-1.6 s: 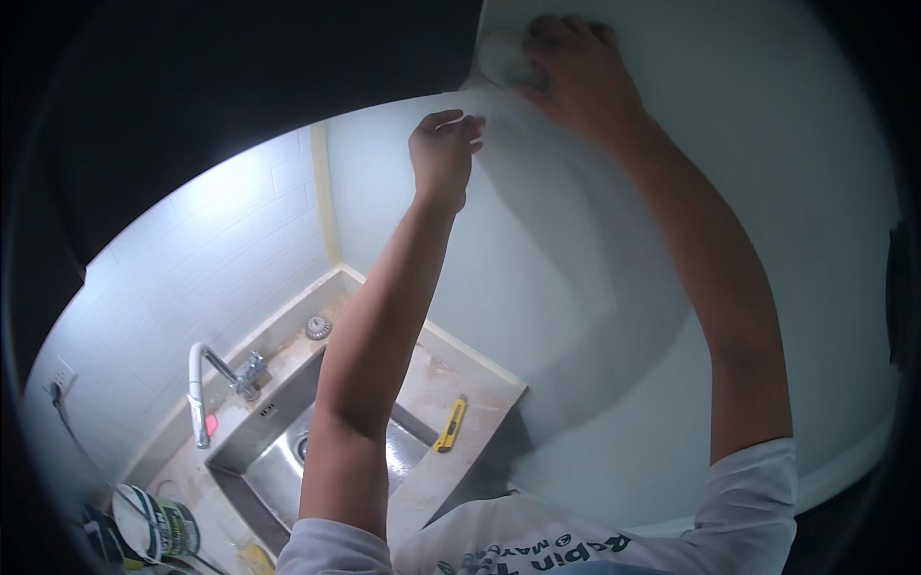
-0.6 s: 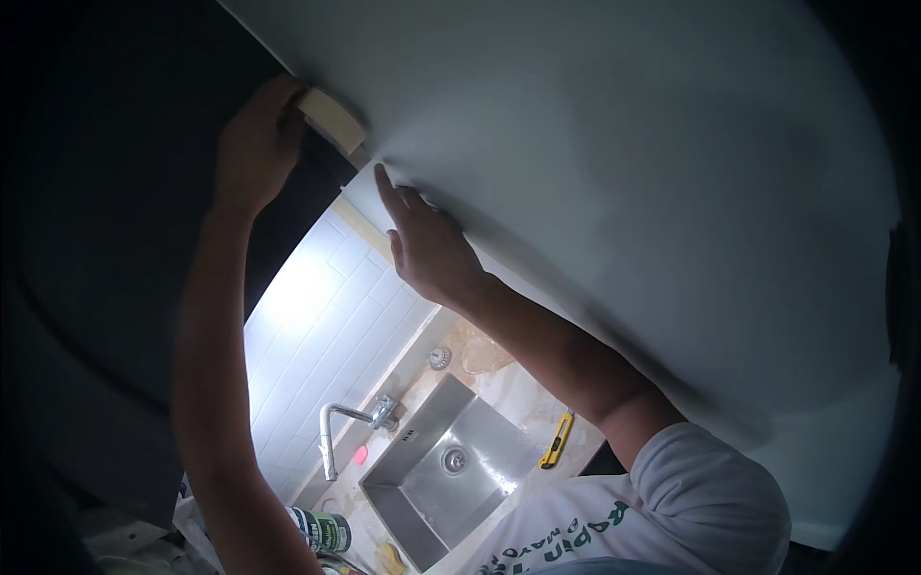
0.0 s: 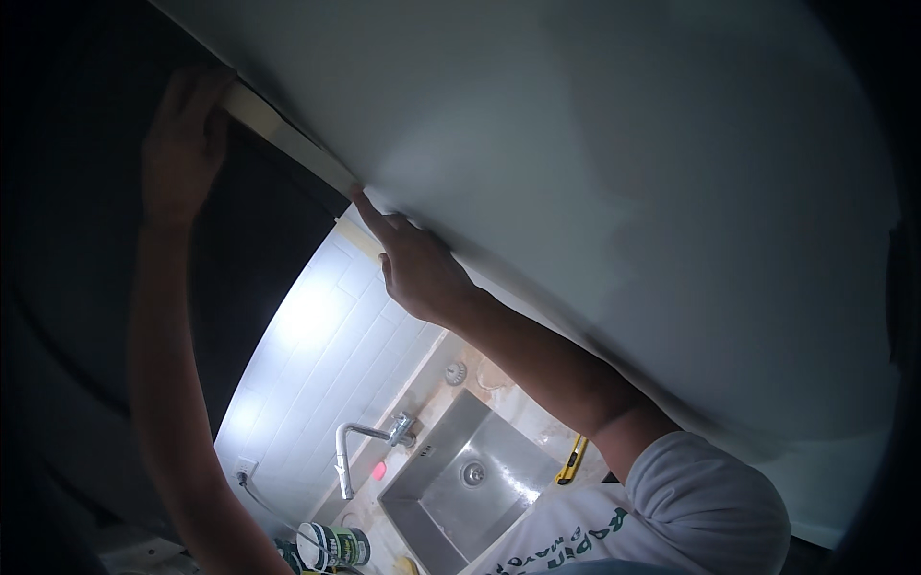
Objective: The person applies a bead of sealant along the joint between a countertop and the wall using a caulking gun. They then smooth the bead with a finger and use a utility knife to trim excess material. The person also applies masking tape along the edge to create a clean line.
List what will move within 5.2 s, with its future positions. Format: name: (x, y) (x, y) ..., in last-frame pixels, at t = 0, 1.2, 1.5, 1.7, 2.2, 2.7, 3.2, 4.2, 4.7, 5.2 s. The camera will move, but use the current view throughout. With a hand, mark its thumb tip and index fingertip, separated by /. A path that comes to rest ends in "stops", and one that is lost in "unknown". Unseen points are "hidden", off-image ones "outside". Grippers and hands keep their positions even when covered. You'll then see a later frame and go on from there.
roll of beige masking tape: (247, 106) (355, 148) hidden hidden hidden hidden hidden (244, 69) (234, 72) (220, 91)
left hand: (207, 107)/(228, 67) (352, 186)/(365, 126) (426, 261)/(420, 197) (312, 197)/(294, 147) (246, 106)/(239, 89) (241, 85)/(235, 65) (248, 81)/(237, 63) (239, 69)/(224, 33) (246, 87)/(213, 16) (254, 104)/(161, 73)
right hand: (385, 255)/(367, 189) (395, 265)/(379, 195) (402, 262)/(392, 223) (385, 270)/(369, 199) (390, 261)/(371, 191) (383, 252)/(369, 182) (384, 254)/(366, 184) (328, 195)/(315, 117) (291, 185)/(284, 111) (352, 242)/(340, 155)

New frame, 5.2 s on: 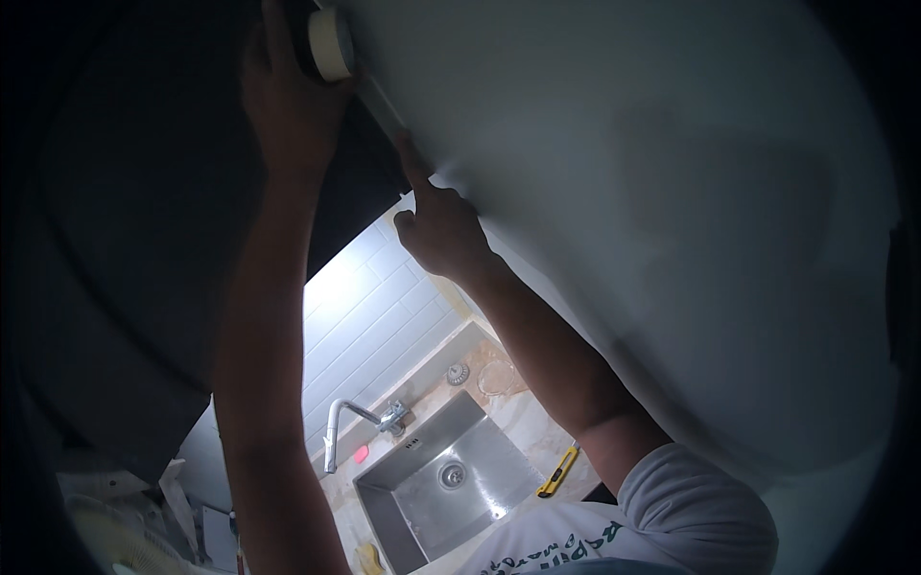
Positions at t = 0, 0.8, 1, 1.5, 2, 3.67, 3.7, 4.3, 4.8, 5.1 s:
left hand: (354, 67)/(280, 7) outside outside outside unknown
right hand: (408, 219)/(416, 137) (493, 157)/(483, 150) (460, 276)/(451, 267) outside outside unknown

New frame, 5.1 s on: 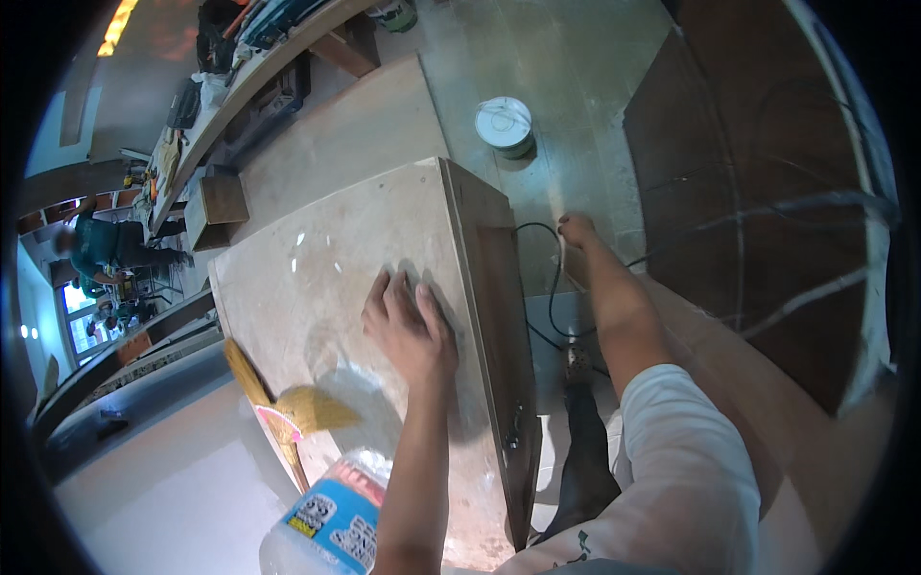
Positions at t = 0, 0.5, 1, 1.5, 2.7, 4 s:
small paint bucket with white lid: (505, 126) (498, 125) (549, 178) (622, 381) (549, 568) (571, 556)
left hand: (423, 289)/(403, 275) (406, 305)/(384, 296) (436, 290)/(414, 272) (581, 482)/(574, 471) outside outside/(545, 573)
right hand: (556, 232)/(558, 222) (503, 134)/(516, 101) (547, 196)/(561, 190) (600, 383)/(610, 379) (539, 560)/(553, 552) (568, 546)/(567, 542)

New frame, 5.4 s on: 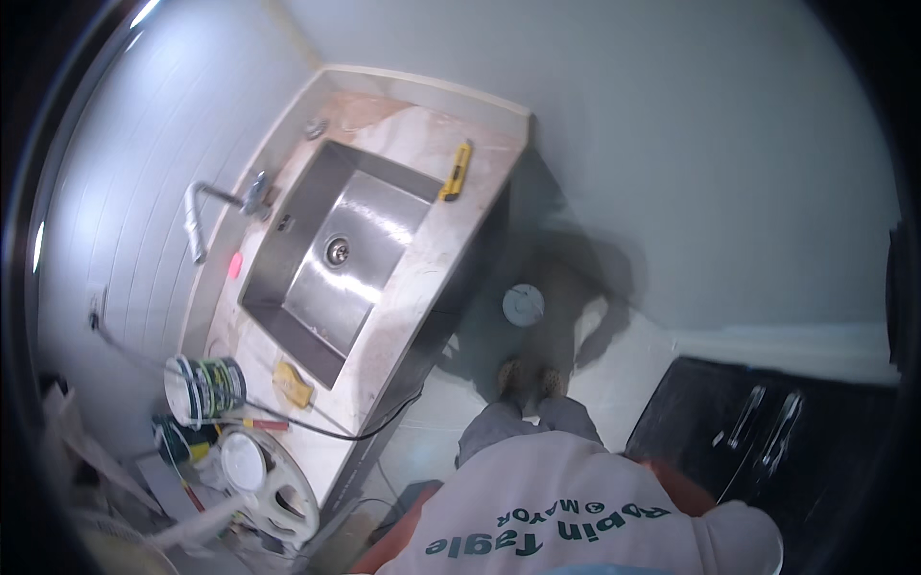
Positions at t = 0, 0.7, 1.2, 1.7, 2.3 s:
left hand: (454, 485)/(456, 477) (481, 425)/(477, 411) (493, 417)/(490, 399) (499, 546)/(500, 535) (476, 534)/(480, 523)
right hand: (610, 449)/(605, 443) (621, 361)/(610, 354) (624, 364)/(613, 356) (645, 466)/(637, 459) (657, 416)/(644, 405)

